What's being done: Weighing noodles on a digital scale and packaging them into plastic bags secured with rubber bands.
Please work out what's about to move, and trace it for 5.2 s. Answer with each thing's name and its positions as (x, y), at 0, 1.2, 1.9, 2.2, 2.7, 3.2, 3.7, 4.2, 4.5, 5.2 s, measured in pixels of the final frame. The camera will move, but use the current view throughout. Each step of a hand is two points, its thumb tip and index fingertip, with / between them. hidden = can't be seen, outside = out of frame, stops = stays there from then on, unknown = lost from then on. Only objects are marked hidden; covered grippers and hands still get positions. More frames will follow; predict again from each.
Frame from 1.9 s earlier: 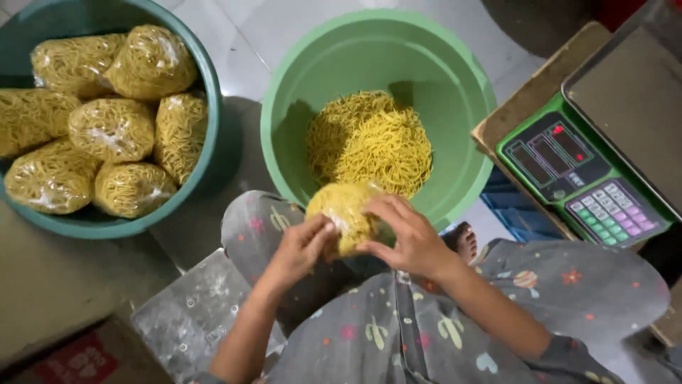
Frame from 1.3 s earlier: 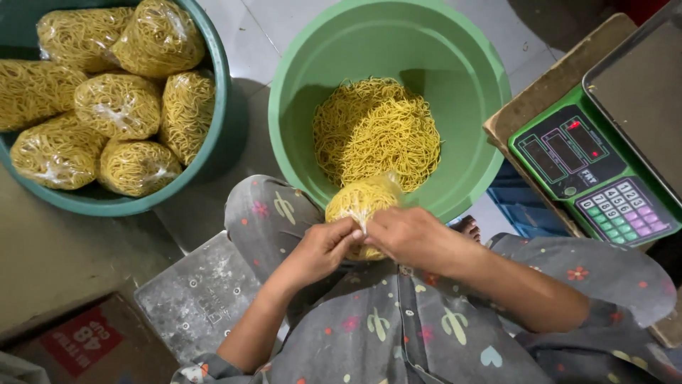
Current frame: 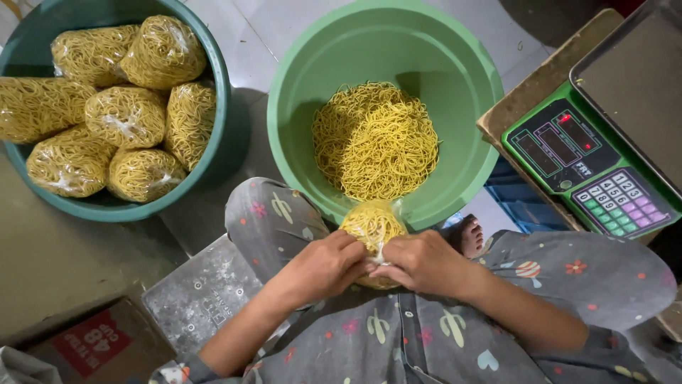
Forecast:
tied bag of yellow noodles: (373, 239) (384, 244) (176, 106) (81, 54) (94, 55) stops
left hand: (369, 267)/(357, 261) (385, 299)/(373, 219) (219, 138)/(128, 89) (111, 92)/(108, 43) (234, 130)/(240, 89) (359, 155)/(369, 122) (336, 159)/(342, 128) stops
right hand: (375, 270)/(400, 265) (407, 209)/(387, 216) (414, 228)/(397, 216) (410, 240)/(399, 231) (457, 234)/(460, 227) (375, 238)/(389, 240) (369, 251)/(374, 248) (372, 249)/(383, 257) (375, 253)/(379, 255) (382, 242)/(384, 243)

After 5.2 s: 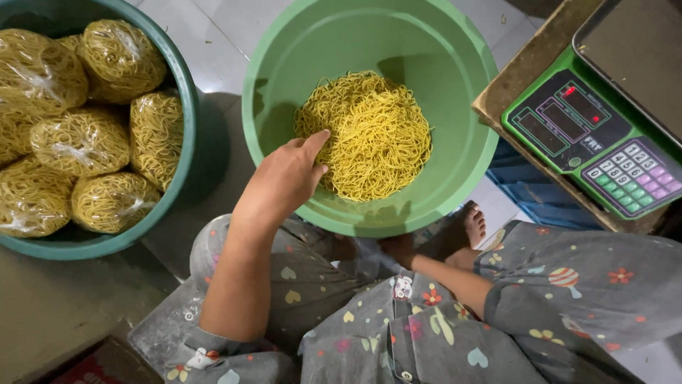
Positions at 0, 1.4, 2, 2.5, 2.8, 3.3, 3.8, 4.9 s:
clear plastic bag: hidden (430, 210) (389, 187) (393, 186) (388, 183) (400, 193) (435, 195) (410, 162)
left hand: (322, 167)/(325, 132) (407, 183)/(409, 146) (416, 152)/(425, 152) (422, 134)/(435, 132) (418, 140)/(423, 123) (455, 179)/(430, 169) (417, 167)/(417, 167) (384, 132)/(384, 132)
right hand: (380, 239)/(383, 239) (501, 178)/(488, 158) (457, 170)/(481, 141) (454, 203)/(459, 152) (450, 191)/(441, 172) (459, 184)/(464, 157) (453, 172)/(465, 135) (453, 174)/(439, 163)

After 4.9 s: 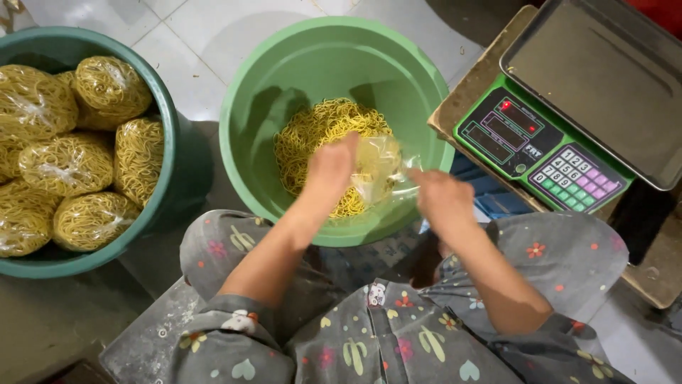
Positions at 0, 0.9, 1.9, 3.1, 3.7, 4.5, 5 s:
clear plastic bag: (382, 176) (349, 148) (377, 173) (362, 145) (309, 111) (291, 104) (285, 103)
left hand: (357, 150)/(356, 149) (407, 188)/(409, 190) (403, 183)/(405, 185) (349, 126)/(356, 125) (268, 88)/(272, 80) (246, 86)/(250, 73) (235, 85)/(238, 72)
right hand: (421, 185)/(408, 177) (363, 134)/(352, 133) (351, 127)/(346, 143) (371, 188)/(368, 185) (356, 161)/(367, 120) (343, 193)/(336, 176) (343, 182)/(339, 152)

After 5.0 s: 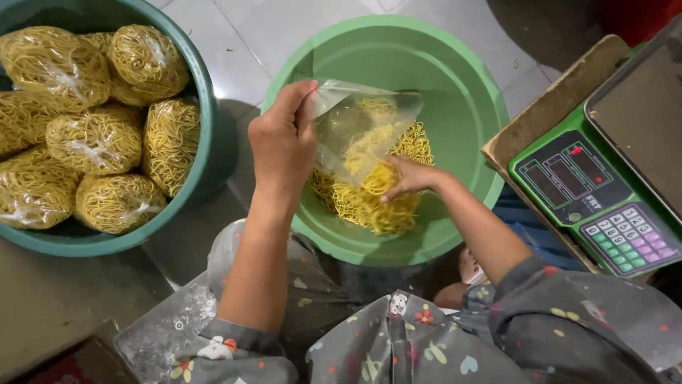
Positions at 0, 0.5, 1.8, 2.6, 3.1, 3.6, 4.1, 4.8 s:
clear plastic bag: (360, 128) (346, 114) (379, 96) (408, 93) (419, 114) (395, 160) (402, 149) (406, 179)
loose yellow noodles: (382, 192) (361, 171) (437, 177) (436, 141) (438, 143) (397, 171) stops
left hand: (307, 99)/(315, 85) (297, 91)/(304, 76) (411, 152)/(417, 137) (436, 146)/(451, 139) (450, 186)/(459, 163) (404, 144)/(399, 138) (393, 119)/(389, 124) (401, 152)/(396, 151)
right hand: (383, 200)/(381, 165) (352, 164)/(363, 155) (421, 188)/(409, 172) (431, 155)/(420, 145) (440, 134)/(428, 128) (409, 160)/(407, 155) (392, 179)/(400, 166) (373, 176)/(378, 176)

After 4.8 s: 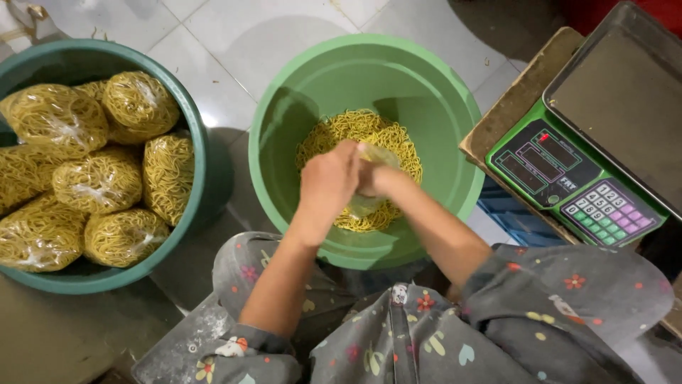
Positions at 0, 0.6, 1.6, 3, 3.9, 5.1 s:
clear plastic bag: (368, 176) (295, 149) (299, 154) (361, 172) (355, 156) (354, 156)
loose yellow noodles: (360, 165) (360, 165) (392, 166) (354, 153) (354, 153) (374, 167)
left hand: (359, 151)/(356, 152) (275, 129)/(278, 121) (280, 130)/(276, 124) (373, 148)/(369, 150) (359, 142)/(359, 150) (348, 133)/(352, 149)
right hand: (342, 178)/(349, 178) (338, 193)/(334, 178) (430, 190)/(413, 148) (375, 165)/(369, 155) (370, 162)/(368, 150) (396, 169)/(391, 163)

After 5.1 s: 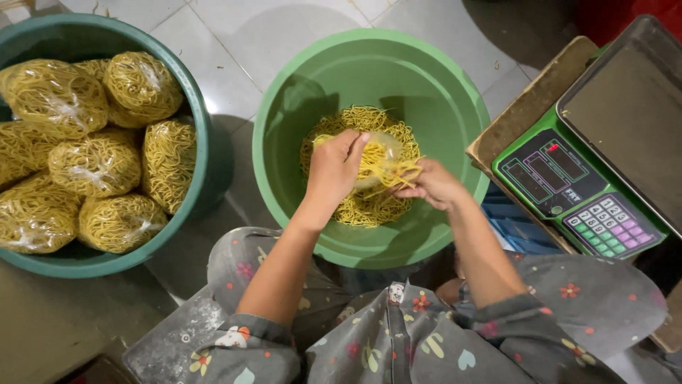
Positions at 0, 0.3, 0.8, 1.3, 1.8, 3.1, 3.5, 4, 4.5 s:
clear plastic bag: (368, 160) (373, 165) (368, 170) (316, 137) (297, 128) (363, 163) (376, 163) (380, 159) (373, 148)
loose yellow noodles: (384, 171) (365, 155) (365, 155) (365, 155) (364, 167) (375, 151) stops
left hand: (363, 136)/(365, 153) (383, 161)/(384, 165) (358, 141)/(365, 150) (276, 111)/(294, 112) (245, 101)/(266, 99) (382, 166)/(381, 173) (374, 140)/(377, 150) (366, 129)/(373, 139) (360, 123)/(369, 139)
right hand: (404, 174)/(398, 167) (384, 160)/(380, 151) (385, 176)/(380, 181) (379, 193)/(357, 148) (373, 176)/(371, 160) (355, 170)/(354, 150) (378, 187)/(370, 169) (416, 134)/(412, 138) (368, 153)/(369, 146)

